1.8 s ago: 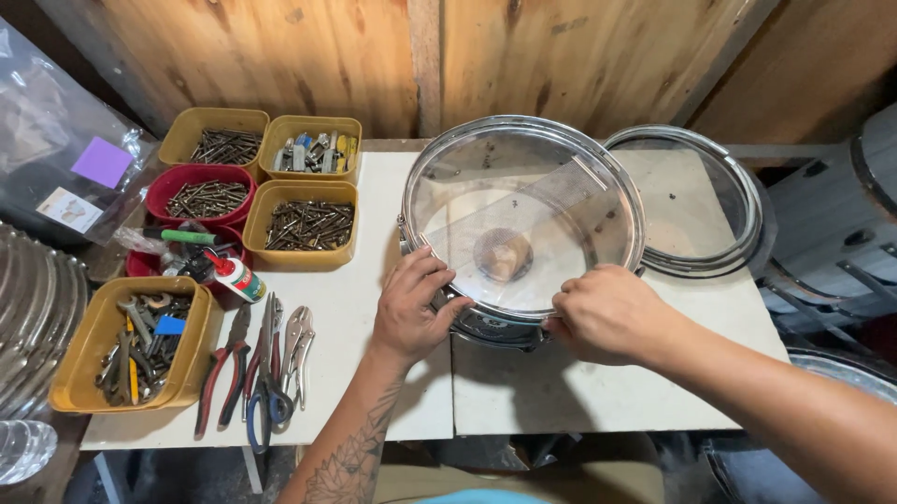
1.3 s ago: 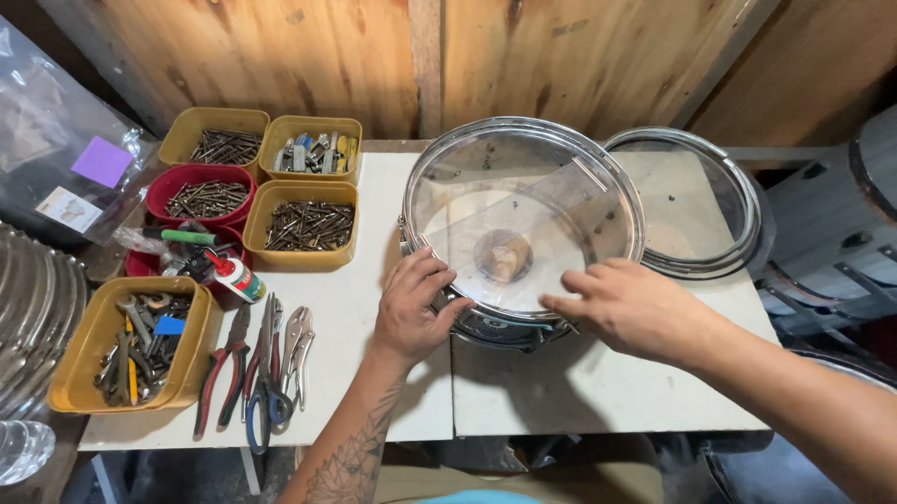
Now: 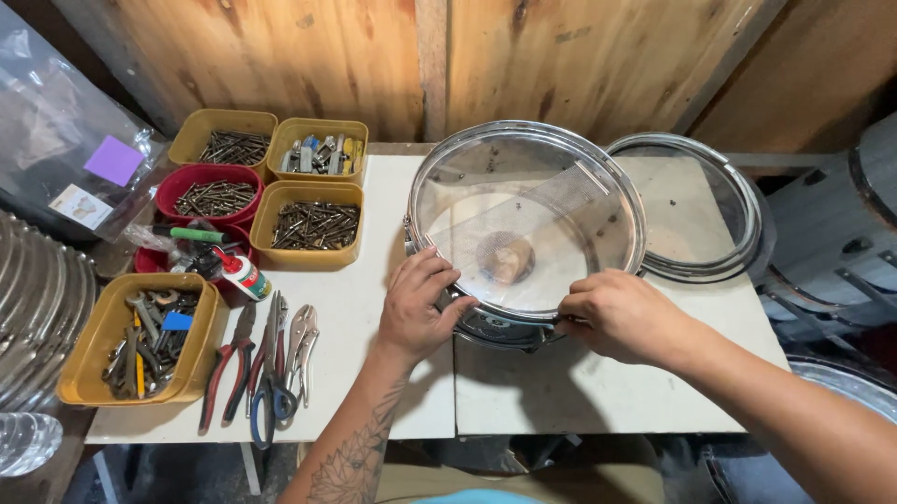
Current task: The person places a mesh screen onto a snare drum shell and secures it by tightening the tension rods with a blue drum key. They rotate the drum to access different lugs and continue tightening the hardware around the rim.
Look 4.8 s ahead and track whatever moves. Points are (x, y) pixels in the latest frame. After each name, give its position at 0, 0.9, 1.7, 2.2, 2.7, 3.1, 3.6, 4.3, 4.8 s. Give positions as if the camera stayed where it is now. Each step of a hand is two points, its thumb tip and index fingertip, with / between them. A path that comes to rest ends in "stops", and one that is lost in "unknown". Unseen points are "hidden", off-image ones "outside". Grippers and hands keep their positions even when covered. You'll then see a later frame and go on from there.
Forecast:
chrome snare drum with clear head: (527, 228) (510, 261) (476, 253) stops
small metal drum key: (563, 322) (609, 363) (638, 307) (597, 323) (589, 326) (593, 327) (598, 328) (600, 328) (587, 328)
left hand: (479, 300)/(457, 277) (576, 365)/(534, 382) (477, 310)/(471, 297) (468, 279)/(454, 264) stops
right hand: (562, 330)/(574, 320) (619, 362)/(604, 362) (646, 309)/(635, 296) (606, 318)/(591, 314) (599, 329)/(588, 326) (577, 314)/(615, 338) (612, 341)/(585, 309) (608, 318)/(611, 310) (579, 333)/(609, 329)

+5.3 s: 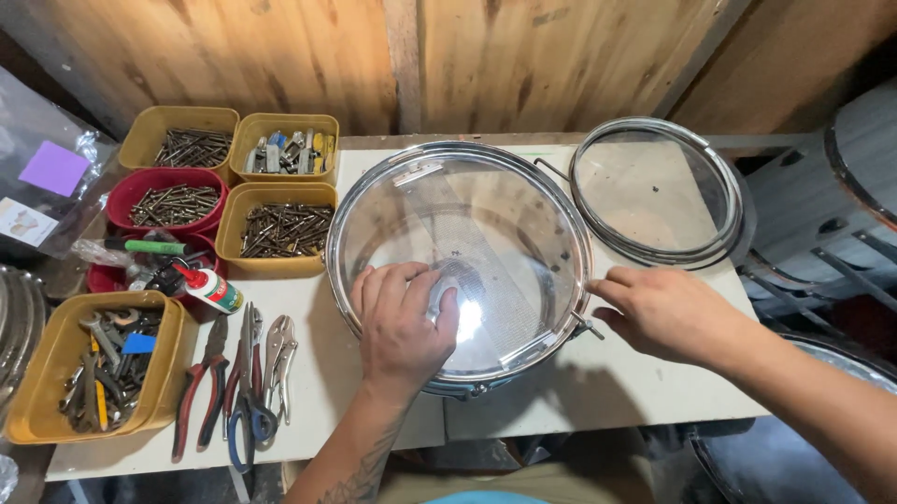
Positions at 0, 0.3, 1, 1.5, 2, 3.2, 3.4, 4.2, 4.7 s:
chrome snare drum with clear head: (458, 266) (458, 268) (460, 269) (463, 266) (465, 264) (470, 266) (470, 267) (483, 264) (475, 261)
small metal drum key: (591, 328) (591, 329) (578, 333) (591, 330) (591, 333) (581, 324) (562, 343) (628, 302) (604, 282)
left hand: (451, 288)/(437, 277) (448, 292)/(439, 279) (446, 289)/(437, 280) (449, 288)/(440, 277) (448, 289)/(439, 275) (447, 391)/(427, 344) (427, 382)/(404, 357) (571, 350)/(572, 353) (590, 328)/(564, 326)
right hand: (596, 315)/(604, 298) (605, 332)/(571, 311) (570, 345)/(594, 329) (593, 322)/(591, 309) (602, 343)/(570, 315) (570, 313)/(578, 312) (558, 356)/(547, 336) (636, 309)/(625, 291) (613, 279)/(600, 274)

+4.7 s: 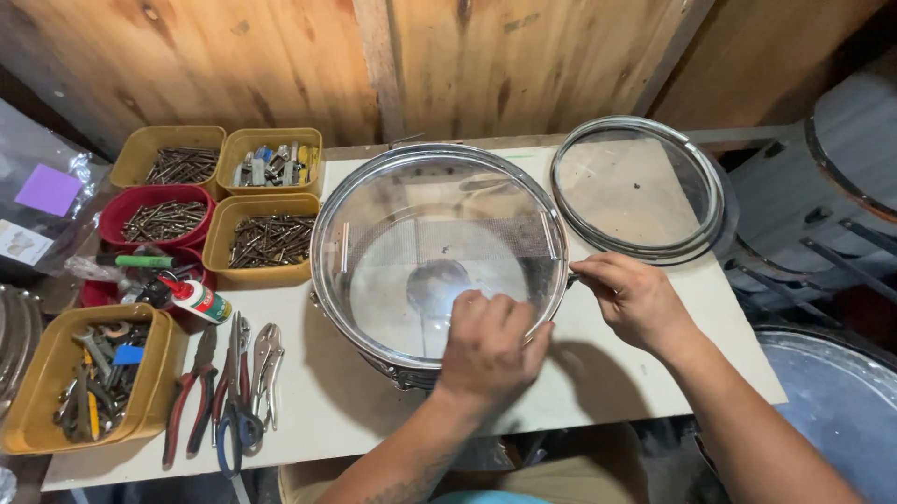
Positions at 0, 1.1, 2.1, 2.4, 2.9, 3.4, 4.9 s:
left hand: (553, 322)/(529, 321) (419, 282)/(408, 278) stops
right hand: (583, 274)/(570, 270) (571, 251)/(599, 293) (569, 252)/(592, 289) (576, 281)/(578, 258) (560, 261)/(586, 283) (593, 293)/(565, 252) (575, 292)/(567, 261)

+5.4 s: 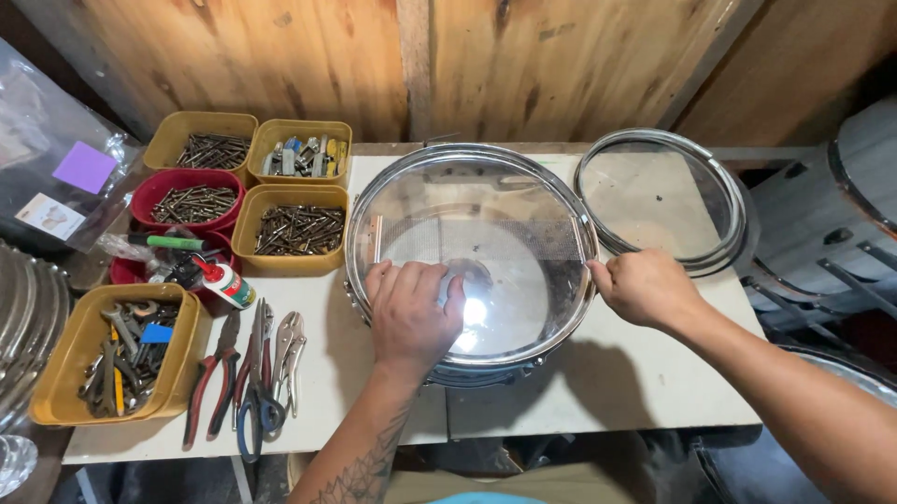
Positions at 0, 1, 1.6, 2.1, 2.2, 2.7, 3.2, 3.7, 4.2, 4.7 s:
chrome snare drum with clear head: (471, 259) (476, 255) (489, 238) (490, 238) (490, 238) (487, 239) (465, 262) (463, 261) (460, 265) (458, 267)
small metal drum key: (598, 297) (577, 330) (592, 300) (597, 298) (598, 297) (604, 294) (605, 259) stops
left hand: (457, 279)/(445, 274) (491, 368)/(460, 365) (554, 330)/(522, 344) (473, 313)/(450, 290) (456, 312)/(430, 284) (454, 337)/(426, 314) (517, 369)/(473, 374) (509, 370)/(473, 371) (508, 372)/(471, 375) (503, 380)/(465, 378)
right hand: (588, 269)/(614, 291) (581, 336)/(560, 318) (620, 309)/(587, 288) (607, 307)/(581, 287) (610, 311)/(583, 280) (589, 299)/(623, 294) (616, 248)/(634, 268) (597, 265)/(630, 255) (589, 239)/(617, 275) (619, 268)/(611, 232)

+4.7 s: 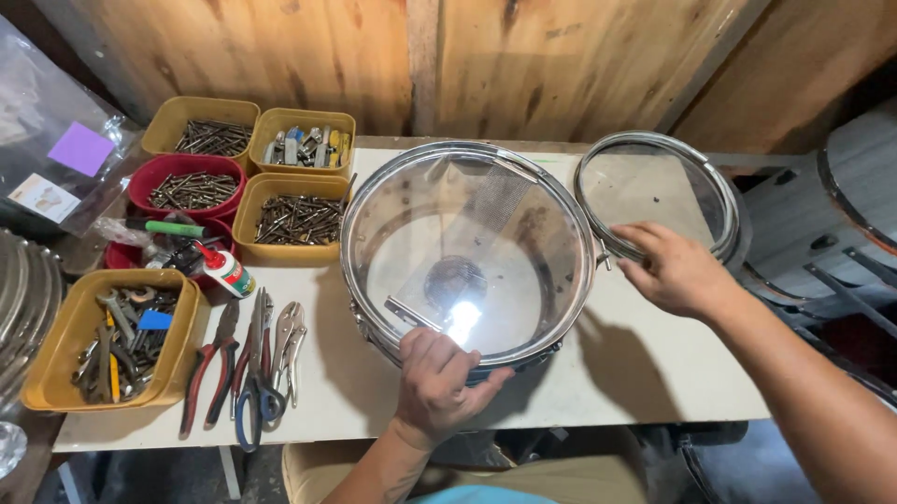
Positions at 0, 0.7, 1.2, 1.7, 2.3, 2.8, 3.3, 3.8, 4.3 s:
small metal drum key: (605, 259) (607, 273) (597, 275) (609, 273) (606, 275) stops
left hand: (510, 369)/(471, 367) (502, 363)/(458, 366) (504, 363)/(457, 366) (504, 365)/(458, 367) (498, 361)/(451, 366) (492, 359)/(447, 362) (491, 360)/(443, 364) (492, 362)/(444, 362) (494, 368)/(440, 360)
right hand: (621, 264)/(613, 230) (608, 290)/(606, 258) (586, 273)/(617, 269) (605, 243)/(607, 286) (612, 290)/(600, 260) (584, 257)/(624, 297) (618, 293)/(594, 255) (621, 292)/(594, 270) (617, 295)/(594, 272)

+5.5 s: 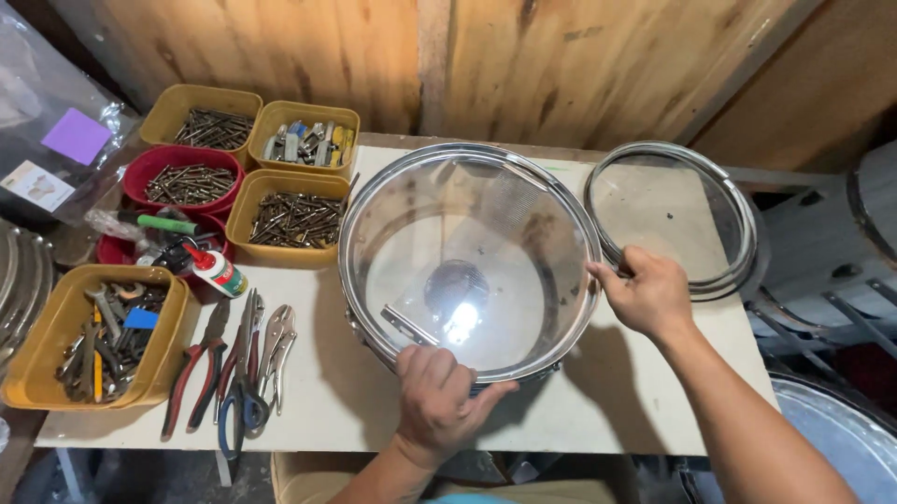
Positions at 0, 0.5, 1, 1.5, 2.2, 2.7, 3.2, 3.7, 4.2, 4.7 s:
small metal drum key: hidden hidden (626, 204) (612, 323) (591, 330) (590, 331) (601, 312) (611, 295) (611, 297) hidden
left hand: (517, 385)/(460, 394) (534, 396)/(512, 368) (531, 401)/(523, 374) (379, 257)/(368, 249) (382, 237)/(362, 221) (381, 243)/(357, 219) (350, 260)/(353, 228) (362, 272)/(369, 238) (370, 268)/(371, 241) (368, 266)/(371, 241)
right hand: (591, 265)/(638, 283) (599, 215)/(610, 247) (624, 202)/(625, 208) (618, 328)/(614, 312) (605, 326)/(597, 328) (585, 340)/(594, 316) (579, 303)/(618, 323) (628, 308)/(609, 267) (615, 307)/(603, 275) (592, 280)/(615, 304)

